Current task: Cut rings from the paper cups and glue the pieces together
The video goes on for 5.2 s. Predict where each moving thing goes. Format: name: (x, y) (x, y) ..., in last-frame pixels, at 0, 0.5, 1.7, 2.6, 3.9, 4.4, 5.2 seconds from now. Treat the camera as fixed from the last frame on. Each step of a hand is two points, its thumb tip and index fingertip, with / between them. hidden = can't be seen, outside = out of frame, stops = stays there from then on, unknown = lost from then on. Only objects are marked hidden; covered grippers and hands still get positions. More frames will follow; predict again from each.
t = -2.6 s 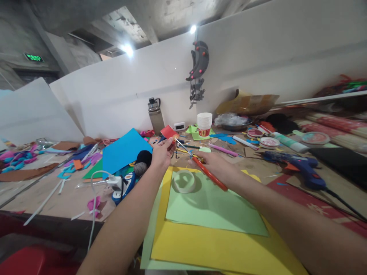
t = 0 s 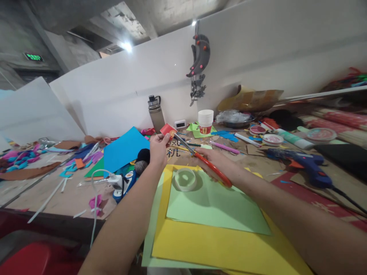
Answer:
red paper cup piece: (168, 131) (169, 132) (171, 133) (171, 135) (175, 136) (172, 132) (171, 133)

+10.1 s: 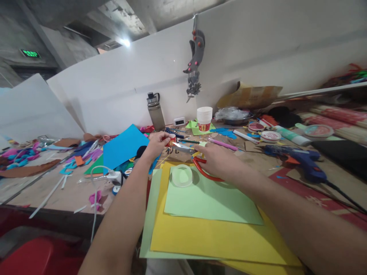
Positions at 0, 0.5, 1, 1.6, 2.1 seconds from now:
red paper cup piece: (171, 141) (172, 135) (175, 136) (174, 135) (173, 132)
left hand: (169, 138)/(172, 138) (170, 133)/(167, 128) (169, 131)/(172, 131) (172, 133)/(171, 128) (175, 135)/(171, 126)
right hand: (198, 158)/(195, 150) (196, 158)/(193, 149) (187, 156)/(189, 158) (187, 156)/(192, 159) (186, 154)/(193, 160)

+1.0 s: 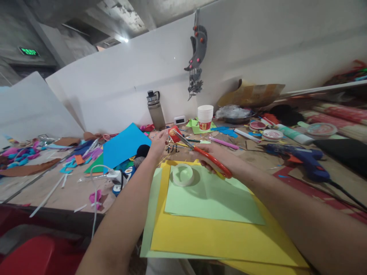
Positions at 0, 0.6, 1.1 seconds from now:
left hand: (169, 130)/(172, 130) (172, 132)/(171, 126) (175, 134)/(172, 125)

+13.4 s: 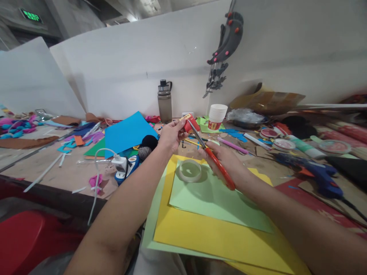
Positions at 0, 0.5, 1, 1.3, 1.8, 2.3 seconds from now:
left hand: (185, 119)/(185, 122) (192, 117)/(189, 122) (189, 118)/(186, 122) (196, 119)/(193, 124) (194, 121)/(193, 125) (191, 119)/(191, 124)
right hand: (197, 152)/(202, 156) (198, 148)/(205, 153) (198, 147)/(208, 154) (201, 146)/(208, 151) (200, 147)/(207, 153) (198, 149)/(204, 153)

